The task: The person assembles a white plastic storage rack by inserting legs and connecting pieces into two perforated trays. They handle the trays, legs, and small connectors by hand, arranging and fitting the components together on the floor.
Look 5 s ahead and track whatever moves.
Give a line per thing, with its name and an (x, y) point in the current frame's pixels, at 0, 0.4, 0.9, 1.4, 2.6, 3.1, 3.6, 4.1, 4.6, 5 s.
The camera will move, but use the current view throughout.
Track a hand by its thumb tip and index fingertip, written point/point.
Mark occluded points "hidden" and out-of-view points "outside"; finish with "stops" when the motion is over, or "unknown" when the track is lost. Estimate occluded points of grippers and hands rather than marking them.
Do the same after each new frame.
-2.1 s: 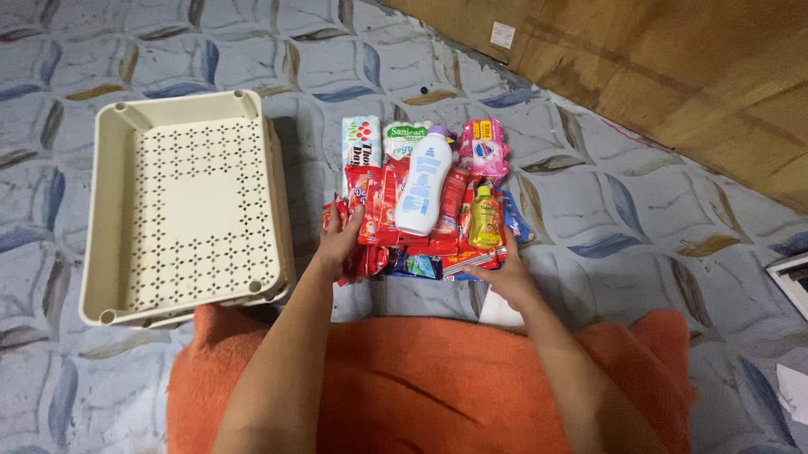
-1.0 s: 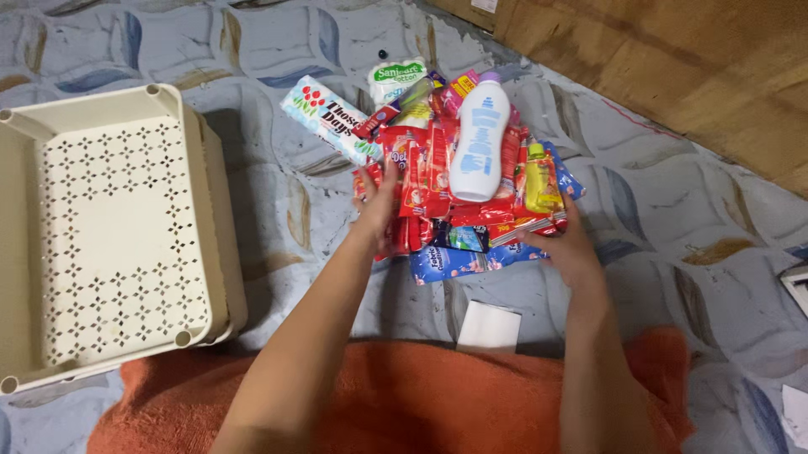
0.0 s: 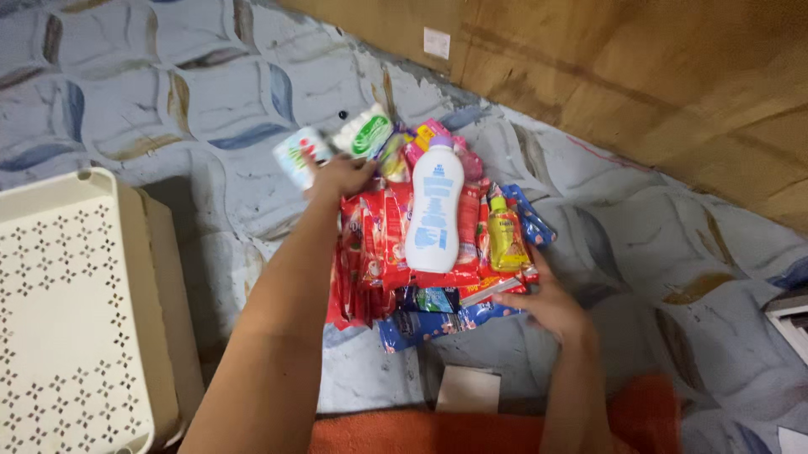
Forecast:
pile of sachets and toiletries: (427, 237) (458, 241) (451, 253) (457, 270) outside stops
empty cream perforated tray: (50, 322) (50, 322) (50, 322) (50, 322) (45, 323) (83, 298) (71, 311) (13, 273) (108, 185) (138, 185)
left hand: (376, 160)/(367, 160) (422, 174)/(417, 175) (338, 194)/(325, 176) (361, 290)/(354, 269) (13, 422)/(13, 440) (68, 412)/(85, 409) (77, 418)/(98, 408) (55, 417)/(18, 404) (86, 408)/(73, 367) (84, 422)/(79, 371)
right hand: (495, 301)/(532, 245) (527, 304)/(558, 254) (532, 312)/(576, 257) (533, 319)/(577, 270) (222, 380)/(223, 326) (186, 372)/(223, 346) (173, 361)/(201, 371) (203, 359)/(192, 381) (194, 365)/(225, 315) (145, 429)/(209, 345)

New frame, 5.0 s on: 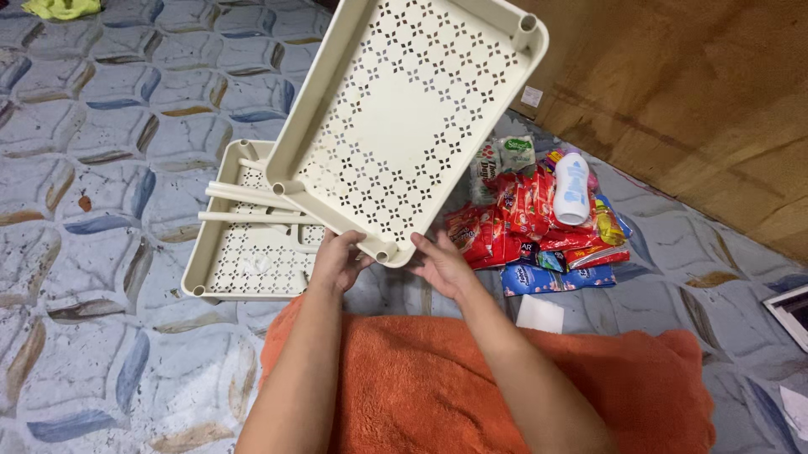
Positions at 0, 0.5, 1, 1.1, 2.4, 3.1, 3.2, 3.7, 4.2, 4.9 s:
empty cream perforated tray: (407, 124) (413, 124) (429, 124) (433, 125) (447, 148) (444, 175) (436, 182) (399, 216) (396, 222) (403, 223)
cream perforated tray with rods: (256, 224) (256, 224) (256, 224) (256, 224) (256, 224) (271, 216) (266, 215) (246, 206) (245, 207) (258, 217)
left hand: (361, 237)/(349, 216) (365, 238)/(344, 213) (371, 236)/(350, 209) (374, 235)/(358, 212) (366, 245)/(364, 244) (352, 273)/(350, 270) (353, 271)/(347, 272) (330, 254)/(316, 255) (329, 249)/(320, 253) (322, 254)/(316, 252)
right hand: (415, 236)/(424, 221) (420, 241)/(419, 226) (427, 241)/(430, 227) (426, 240)/(431, 231) (474, 239)/(469, 237) (493, 247)/(486, 249) (489, 250)/(483, 252) (455, 265)/(451, 266) (449, 267)/(444, 276) (453, 255)/(468, 244)

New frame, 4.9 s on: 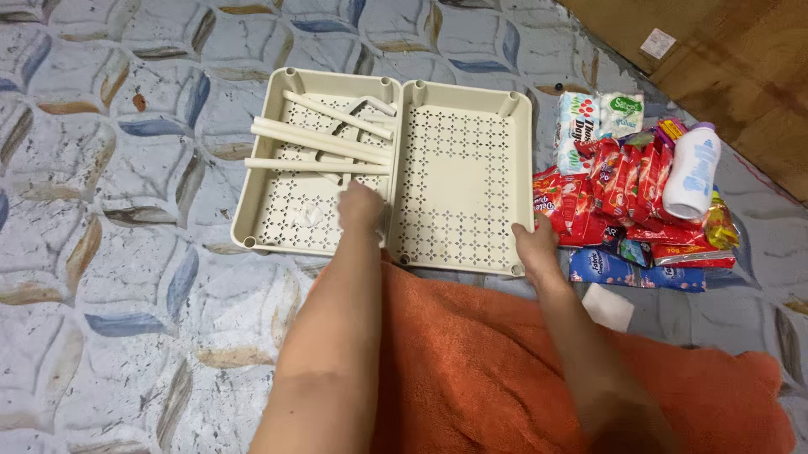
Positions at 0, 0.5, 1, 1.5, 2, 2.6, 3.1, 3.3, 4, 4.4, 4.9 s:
empty cream perforated tray: (461, 179) (462, 176) (470, 175) (495, 151) (547, 103) (541, 105) (544, 123) (551, 131) (552, 135) (554, 122) (542, 114)
short cream plastic foot: hidden hidden hidden (389, 111) (438, 139) (452, 139) (463, 173) (469, 188) (475, 189) (471, 168) (454, 151)
left hand: (373, 203)/(365, 200) (382, 237)/(375, 234) (382, 231)/(372, 223) (379, 131)/(383, 106) (430, 154)/(432, 132) (449, 149)/(442, 128) (463, 191)/(428, 98) (463, 203)/(468, 118) (466, 202)/(480, 130) (457, 180)/(416, 102) (377, 198)/(372, 198)
right hand: (514, 226)/(532, 215) (516, 232)/(521, 218) (467, 276)/(459, 237) (503, 193)/(501, 188) (523, 87)/(550, 95) (511, 90)/(551, 98) (515, 124)/(551, 119) (513, 137)/(550, 134) (517, 151)/(557, 146) (526, 130)/(561, 133) (510, 110)/(548, 114)

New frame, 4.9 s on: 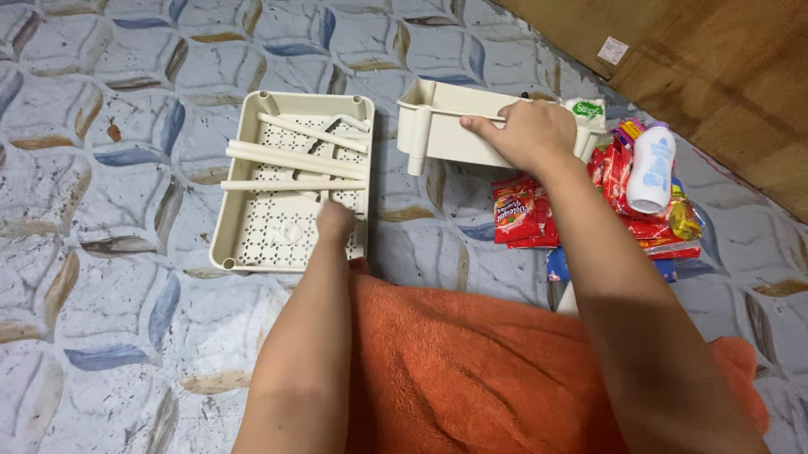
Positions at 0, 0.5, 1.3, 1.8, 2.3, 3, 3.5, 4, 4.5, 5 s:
empty cream perforated tray: (495, 126) (498, 122) (551, 73) (538, 87) (543, 90) (556, 89) (535, 93) (536, 96) (530, 103) (530, 103)
short cream plastic foot: (415, 165) (416, 149) (474, 57) outside outside outside outside outside outside outside
short cream plastic foot: hidden hidden (440, 151) (471, 167) (469, 171) (472, 165) (449, 165) stops
left hand: (351, 212)/(346, 212) (362, 251)/(357, 251) (441, 168)/(428, 154) (480, 175)/(461, 148) (475, 180)/(455, 163) (490, 193)/(461, 161) (513, 208)/(432, 153) (503, 207)/(440, 152) stops
right hand: (464, 125)/(502, 125) (483, 121)/(507, 134) (584, 56)/(568, 55) (556, 97)/(540, 94) (561, 99)/(541, 96) (571, 100)/(553, 95) (542, 108)/(523, 108) (541, 111)/(525, 108) (541, 115)/(532, 108) (537, 116)/(524, 111)

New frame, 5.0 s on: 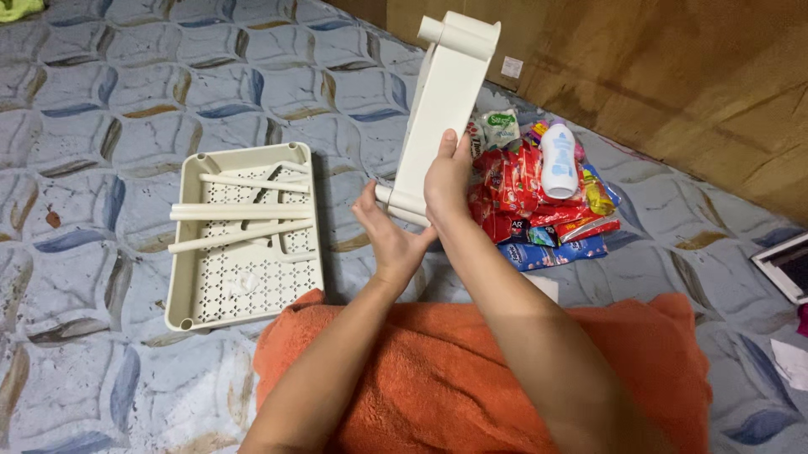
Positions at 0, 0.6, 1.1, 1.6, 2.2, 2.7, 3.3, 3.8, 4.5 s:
empty cream perforated tray: (442, 121) (439, 117) (464, 118) (498, 143) (507, 145) (466, 122) (410, 95) (429, 140) (433, 130)
short cream plastic foot: (431, 29) (447, 18) (487, 28) (539, 67) (547, 70) (495, 28) (449, 21) (418, 15) hidden
short cream plastic foot: (383, 193) (364, 175) (375, 168) (402, 183) (414, 187) (384, 165) (367, 164) (432, 102) (424, 82)
left hand: (441, 217)/(370, 183) (415, 217)/(347, 166) (419, 220)/(353, 163) (432, 239)/(381, 173) (440, 236)/(392, 179) (421, 218)/(356, 164) (412, 207)/(335, 170) (415, 214)/(341, 156) (397, 200)/(335, 163)
right hand: (452, 132)/(443, 129) (410, 218)/(443, 116) (414, 219)/(362, 155) (425, 244)/(392, 172) (431, 245)/(402, 176) (441, 224)/(401, 131) (396, 125)/(400, 83) (459, 63)/(536, 32) (441, 219)/(449, 210)

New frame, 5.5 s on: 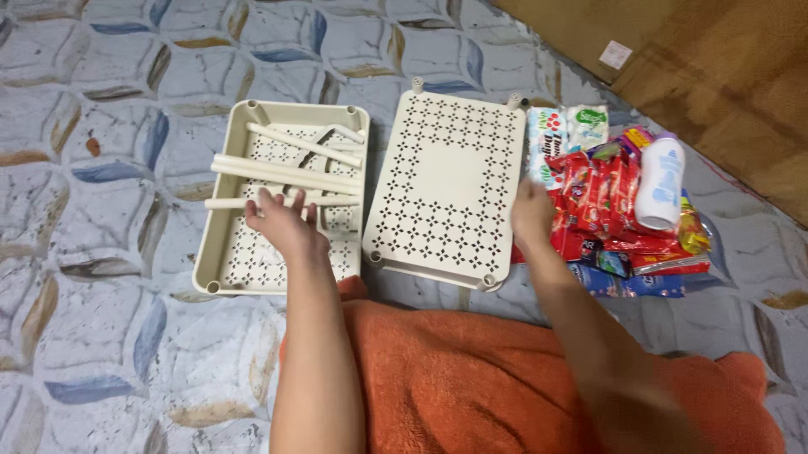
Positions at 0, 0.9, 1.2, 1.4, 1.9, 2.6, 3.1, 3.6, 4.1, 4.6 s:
short cream plastic foot: hidden hidden hidden hidden hidden hidden (337, 185) (356, 183) (388, 227) (377, 250)
small crumpled white scrap: (278, 256) (278, 256) (271, 236) (267, 223) (236, 209) (219, 208) (278, 197) (338, 189) (276, 184) (301, 194)
left hand: (261, 192)/(252, 199) (189, 268)/(202, 255) (193, 255)/(205, 243) (205, 245)/(214, 236) (238, 214)/(239, 207) (220, 213)/(221, 208) (274, 207)/(269, 197) (335, 188)/(340, 185) (269, 193)/(271, 185) (293, 198)/(297, 191)
right hand: (525, 180)/(522, 186) (285, 272)/(268, 265) (289, 280)/(279, 265) (265, 233)/(262, 216) (262, 219)/(272, 193) (352, 222)/(352, 222) (352, 183)/(344, 182) (370, 183)/(368, 187) (389, 228)/(380, 210) (373, 256)/(376, 242)

